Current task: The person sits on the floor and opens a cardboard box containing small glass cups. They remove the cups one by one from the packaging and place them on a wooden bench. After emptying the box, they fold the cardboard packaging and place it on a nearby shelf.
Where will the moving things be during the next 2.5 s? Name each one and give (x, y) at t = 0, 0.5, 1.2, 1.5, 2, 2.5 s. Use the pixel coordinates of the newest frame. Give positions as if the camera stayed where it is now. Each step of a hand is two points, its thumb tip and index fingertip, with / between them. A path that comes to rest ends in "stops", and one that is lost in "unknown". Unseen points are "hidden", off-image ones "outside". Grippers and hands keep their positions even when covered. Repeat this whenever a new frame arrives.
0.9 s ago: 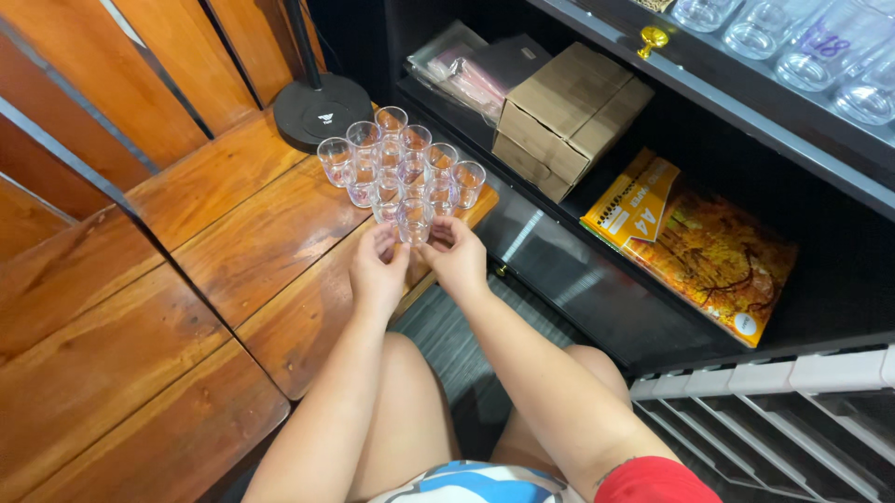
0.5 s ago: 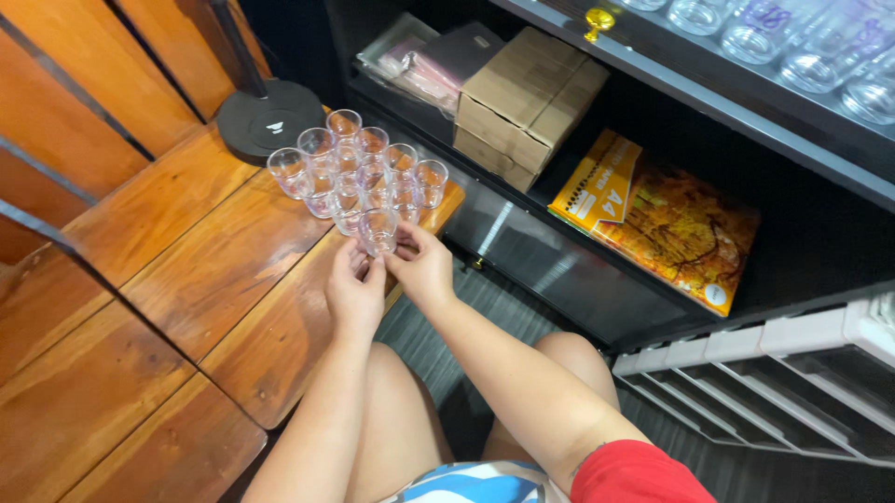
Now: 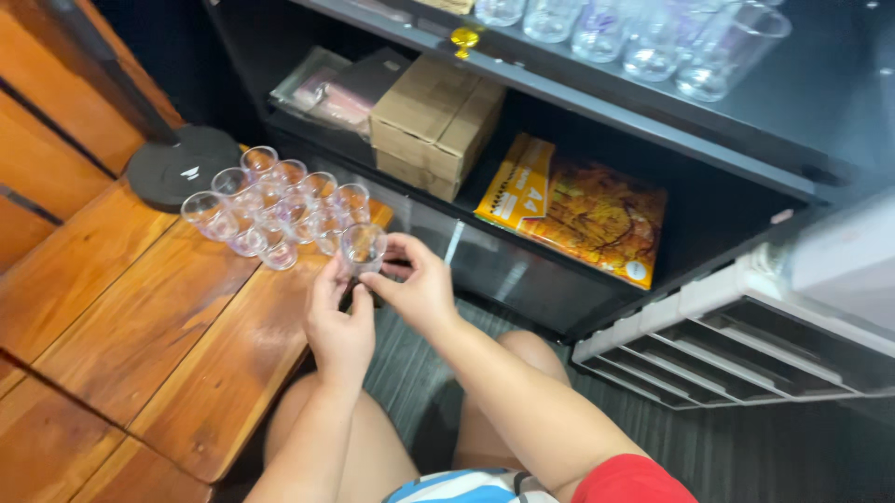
small clear glass cup: (362, 250) (752, 104) (793, 55) (789, 52) (777, 26) (760, 18)
left hand: (359, 284)/(337, 256) (693, 179)/(715, 106) (752, 112)/(766, 52) (769, 110)/(763, 51) (879, 19)/(788, 36) (834, 24)/(750, 31)
right hand: (360, 277)/(380, 239) (717, 145)/(781, 98) (757, 83)/(803, 58) (754, 79)/(799, 48) (768, 48)/(779, 29) (778, 24)/(763, 28)

